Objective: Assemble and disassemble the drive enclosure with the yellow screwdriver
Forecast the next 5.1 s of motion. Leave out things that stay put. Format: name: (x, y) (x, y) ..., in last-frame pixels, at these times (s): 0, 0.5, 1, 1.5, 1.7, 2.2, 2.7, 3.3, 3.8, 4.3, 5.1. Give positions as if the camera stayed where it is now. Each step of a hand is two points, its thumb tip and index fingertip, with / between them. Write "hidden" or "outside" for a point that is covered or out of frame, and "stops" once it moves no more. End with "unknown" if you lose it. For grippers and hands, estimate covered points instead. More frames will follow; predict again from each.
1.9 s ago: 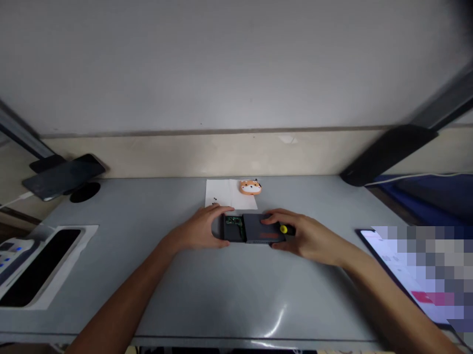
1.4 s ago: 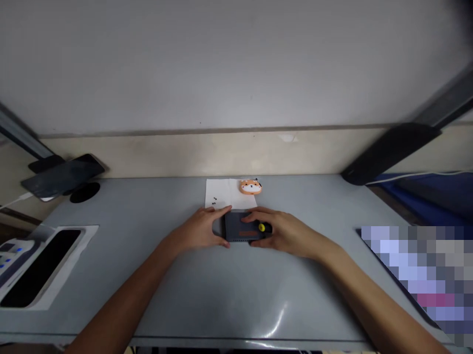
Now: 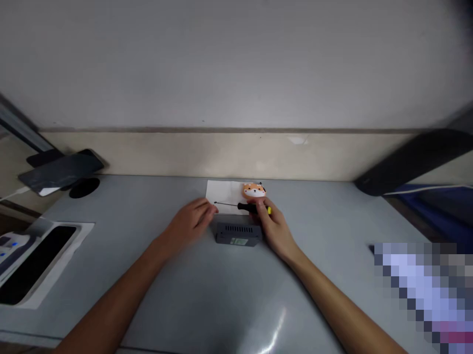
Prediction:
yellow and black screwdriver: (245, 206) (246, 206) (252, 204) (289, 212) (283, 214) (276, 217) (277, 218) (248, 207) (244, 205) (279, 198) (286, 209)
small black screw: hidden hidden hidden hidden hidden hidden hidden hidden (215, 199) (240, 201) (251, 225)
left hand: (213, 210)/(220, 214) (209, 208)/(217, 201) (209, 206)/(218, 201) (225, 239)/(230, 224) (228, 236)/(232, 223) (228, 236)/(236, 220) (226, 226)/(236, 218) (202, 198)/(208, 200) (207, 205)/(215, 202) (229, 231)/(239, 225) (239, 231)/(248, 225)
right hand: (258, 198)/(248, 204) (258, 201)/(247, 204) (268, 195)/(255, 201) (315, 190)/(298, 203) (307, 194)/(291, 207) (295, 199)/(279, 211) (296, 199)/(281, 211) (260, 200)/(250, 204) (256, 199)/(244, 199) (303, 182)/(285, 193) (305, 183)/(292, 200)

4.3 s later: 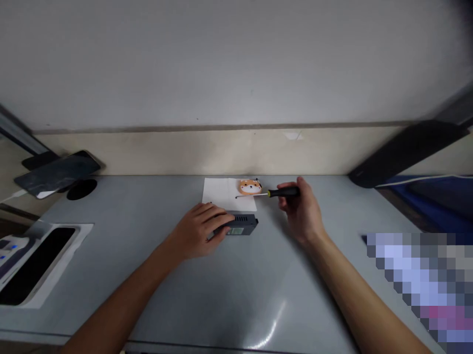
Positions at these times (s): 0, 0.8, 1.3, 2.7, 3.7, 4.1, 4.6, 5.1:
dark gray drive enclosure: (236, 225) (237, 225) (237, 224) (235, 244) (240, 235) (240, 226) stops
yellow and black screwdriver: (273, 194) (281, 204) (283, 205) (254, 201) (255, 197) (265, 202) (262, 206) (262, 207)
small black screw: (236, 198) (248, 221) (250, 222) hidden hidden hidden hidden hidden
small black screw: hidden hidden hidden (212, 201) (221, 195) (227, 207) (223, 214) hidden
left hand: (226, 227)/(235, 221) (235, 227)/(244, 221) (233, 226)/(249, 224) (227, 227)/(230, 231) (227, 237)/(233, 229) (221, 214)/(224, 227) (221, 227)/(225, 211) (223, 228)/(223, 217)
right hand: (297, 178)/(280, 188) (298, 178)/(287, 196) (301, 178)/(287, 195) (269, 189)/(256, 198) (276, 186)/(259, 193) (285, 186)/(276, 194) (279, 189)/(269, 200) (280, 191)/(267, 201)

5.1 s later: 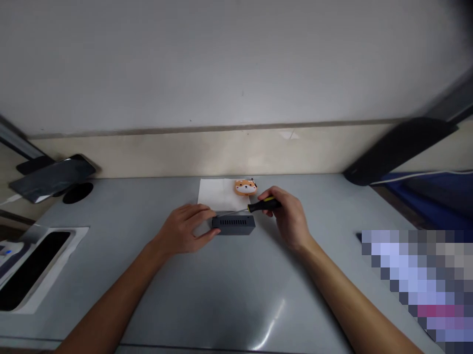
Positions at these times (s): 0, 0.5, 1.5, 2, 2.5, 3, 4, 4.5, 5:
yellow and black screwdriver: (255, 206) (256, 207) (258, 205) (236, 204) (258, 195) (273, 202) stops
small black screw: (206, 206) (206, 206) (206, 206) (206, 206) (224, 196) (241, 214) hidden hidden hidden
left hand: (216, 228)/(217, 217) (217, 228)/(217, 217) (216, 228)/(218, 221) (196, 214)/(206, 212) (222, 225)/(224, 216) (219, 227)/(228, 212) (224, 228)/(240, 216) (225, 227)/(240, 216) (218, 226)/(228, 210)
right hand: (272, 190)/(260, 201) (275, 189)/(261, 202) (280, 188)/(265, 199) (248, 197)/(238, 202) (277, 182)/(267, 191) (288, 179)/(283, 192) stops

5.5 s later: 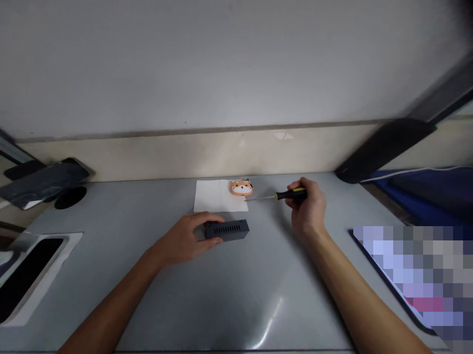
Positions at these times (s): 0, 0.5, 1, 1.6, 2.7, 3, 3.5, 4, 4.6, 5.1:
yellow and black screwdriver: (282, 196) (306, 223) (271, 258) (241, 260) (242, 257) (241, 259) (241, 257) (264, 227) (260, 217) (260, 233)
left hand: (220, 240)/(224, 226) (218, 220)/(224, 216) (217, 220)/(223, 222) (217, 220)/(224, 222) (217, 220)/(223, 222) (217, 219)/(223, 222) (217, 220)/(223, 222) (223, 234)/(228, 229) (203, 202)/(204, 201) (202, 204)/(205, 204)
right hand: (302, 179)/(293, 188) (318, 203)/(309, 221) (266, 247)/(276, 268) (243, 251)/(238, 266) (245, 247)/(240, 264) (244, 249)/(238, 264) (244, 245)/(238, 261) (281, 205)/(266, 224) (276, 199)/(262, 214) (268, 208)/(260, 231)

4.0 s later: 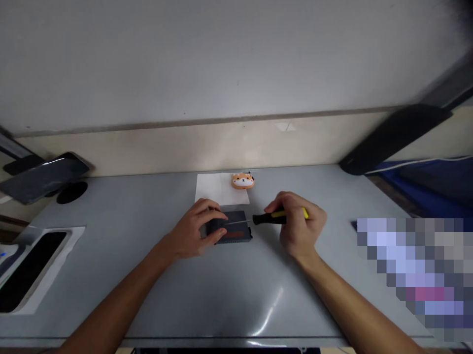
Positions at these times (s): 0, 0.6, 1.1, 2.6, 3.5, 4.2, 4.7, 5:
dark gray drive enclosure: (229, 227) (229, 227) (229, 227) (229, 226) (228, 227) (216, 245) (208, 243) (208, 243)
yellow and black screwdriver: (266, 218) (262, 209) (262, 224) (252, 224) (248, 211) (262, 210) (255, 224) (254, 224)
left hand: (224, 227)/(229, 221) (203, 195)/(205, 194) (202, 197)/(206, 197) (213, 219)/(218, 216) (201, 198)/(204, 196) (213, 224)/(225, 208) (211, 214)/(223, 218) (213, 214)/(223, 219)
right hand: (283, 196)/(268, 215) (278, 190)/(264, 206) (270, 199)/(262, 223) (264, 207)/(252, 225) (262, 198)/(250, 210) (279, 193)/(265, 210) (265, 202)/(257, 222) (264, 204)/(256, 223)

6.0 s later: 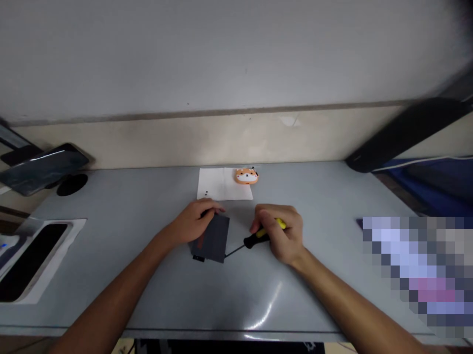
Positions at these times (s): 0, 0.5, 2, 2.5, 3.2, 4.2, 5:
dark gray drive enclosure: (211, 238) (212, 240) (214, 244) (214, 244) (228, 246) (235, 248) (228, 255)
yellow and black screwdriver: (256, 238) (264, 229) (258, 216) (265, 213) (277, 202) (259, 242) (247, 265)
left hand: (215, 210)/(226, 214) (216, 212)/(227, 217) (203, 190)/(204, 191) (203, 192)/(206, 194) (231, 243)/(226, 224) (232, 258)/(235, 225) (222, 264)/(227, 222)
right hand: (259, 209)/(254, 237) (273, 200)/(266, 227) (273, 197)/(261, 214) (278, 196)/(265, 212) (302, 189)/(284, 198) (271, 211)/(270, 231) (246, 224)/(248, 248)

